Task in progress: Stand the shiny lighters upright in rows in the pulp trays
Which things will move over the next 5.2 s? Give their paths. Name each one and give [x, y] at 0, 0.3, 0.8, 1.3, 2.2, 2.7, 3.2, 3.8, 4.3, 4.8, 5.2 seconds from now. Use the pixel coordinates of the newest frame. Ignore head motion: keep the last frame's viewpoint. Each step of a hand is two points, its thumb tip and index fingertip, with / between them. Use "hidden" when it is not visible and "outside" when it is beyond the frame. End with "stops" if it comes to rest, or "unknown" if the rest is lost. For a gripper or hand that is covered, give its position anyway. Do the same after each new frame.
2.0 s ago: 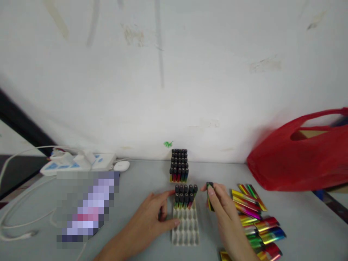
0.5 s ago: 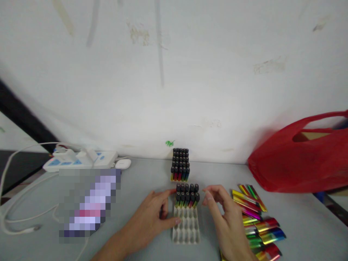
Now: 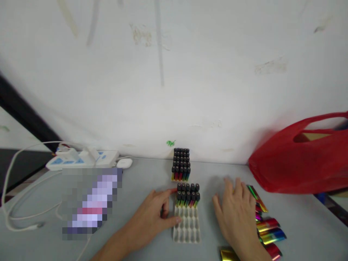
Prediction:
shiny gold lighter with black top: [233, 196] [227, 196] [218, 196] [208, 198] [225, 190] [226, 188] [223, 192] [224, 198] [225, 196] [220, 199] [215, 206]
right hand: [220, 193]/[225, 180] [214, 196]/[218, 182] [220, 200]/[209, 187] [207, 197]/[202, 195] [221, 176]/[220, 189] [229, 179]/[227, 198] [221, 181]/[226, 205] [223, 183]/[226, 215] [224, 184]/[228, 215] [218, 186]/[222, 218] [213, 194]/[217, 225]

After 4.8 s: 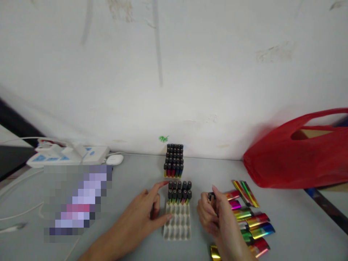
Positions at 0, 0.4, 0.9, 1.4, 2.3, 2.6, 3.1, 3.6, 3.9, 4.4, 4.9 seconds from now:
shiny gold lighter with black top: [211, 198] [206, 204] [204, 203] [201, 204] [208, 203] [196, 208] [175, 217] [174, 214] [174, 213] [170, 208] [168, 207]
right hand: [210, 185]/[212, 215] [205, 192]/[207, 221] [202, 191]/[204, 218] [199, 193]/[200, 220] [211, 190]/[202, 219] [201, 209]/[187, 219] [174, 227]/[174, 217] [172, 225]/[173, 213] [170, 223]/[173, 212] [165, 217]/[163, 204] [193, 195]/[190, 189]

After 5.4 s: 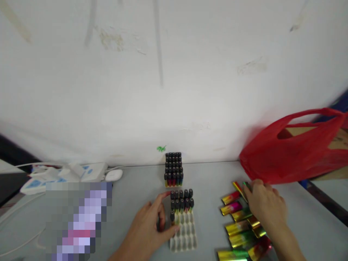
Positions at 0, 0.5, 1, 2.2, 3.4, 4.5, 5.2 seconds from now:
shiny green-gold lighter with black top: [248, 187] [247, 179] hidden [208, 213] stops
left hand: [174, 226]/[172, 194] [174, 227]/[172, 196] [175, 228]/[173, 197] [176, 225]/[173, 198] [175, 226]/[173, 197] [132, 195]/[130, 187] [155, 201]/[161, 203]
right hand: [245, 185]/[253, 189] [238, 172]/[240, 174] unknown

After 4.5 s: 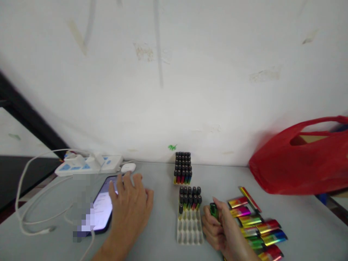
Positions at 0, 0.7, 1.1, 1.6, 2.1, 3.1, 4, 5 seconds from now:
shiny green-gold lighter with black top: [214, 211] [213, 211] [213, 211] [213, 210] [212, 209] [194, 217] [180, 225] [192, 230]
left hand: [144, 186]/[142, 179] [165, 193]/[170, 196] [166, 204]/[175, 194] [168, 210]/[175, 193] [169, 205]/[174, 192] [182, 222]/[181, 192] stops
right hand: [212, 198]/[215, 224] [211, 197]/[214, 223] [211, 197]/[216, 224] [209, 198]/[213, 223] [210, 196]/[213, 223] [194, 222]/[193, 216] [192, 225]/[190, 207] [188, 238]/[191, 235]

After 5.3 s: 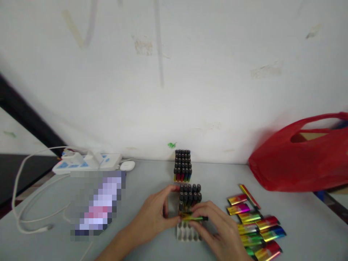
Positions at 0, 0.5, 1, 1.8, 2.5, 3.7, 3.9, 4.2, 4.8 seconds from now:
shiny green-gold lighter with black top: [195, 218] [189, 214] [190, 215] [187, 209] [184, 211] stops
shiny red-gold lighter with black top: [250, 196] [250, 196] [250, 196] [250, 196] [244, 190] [217, 189] [218, 192] [222, 198] [211, 208]
right hand: [192, 223]/[192, 220] [193, 218]/[188, 218] [192, 223]/[188, 210] [194, 220]/[186, 202] [238, 184]/[242, 181] [218, 185]/[210, 180] [217, 190]/[212, 186] [213, 193]/[212, 195] [209, 195]/[214, 223]

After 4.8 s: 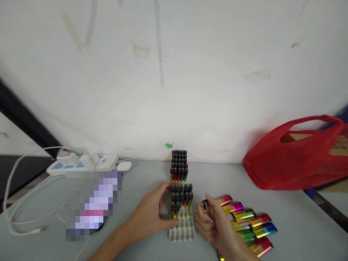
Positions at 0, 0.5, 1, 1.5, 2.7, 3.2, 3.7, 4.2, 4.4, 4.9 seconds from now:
shiny red-gold lighter with black top: [206, 207] [203, 208] [204, 207] [203, 207] [201, 207] [195, 214] [192, 214] [188, 213] [187, 212] [183, 206]
left hand: [178, 224]/[177, 189] [182, 243]/[179, 184] [178, 250]/[177, 183] stops
right hand: [204, 194]/[208, 221] [201, 197]/[206, 222] [201, 197]/[206, 221] [201, 196]/[204, 222] [201, 198]/[196, 217] [193, 216]/[189, 213] [191, 221]/[187, 210] [186, 221]/[185, 211] [187, 218]/[185, 209] [190, 210]/[188, 200]

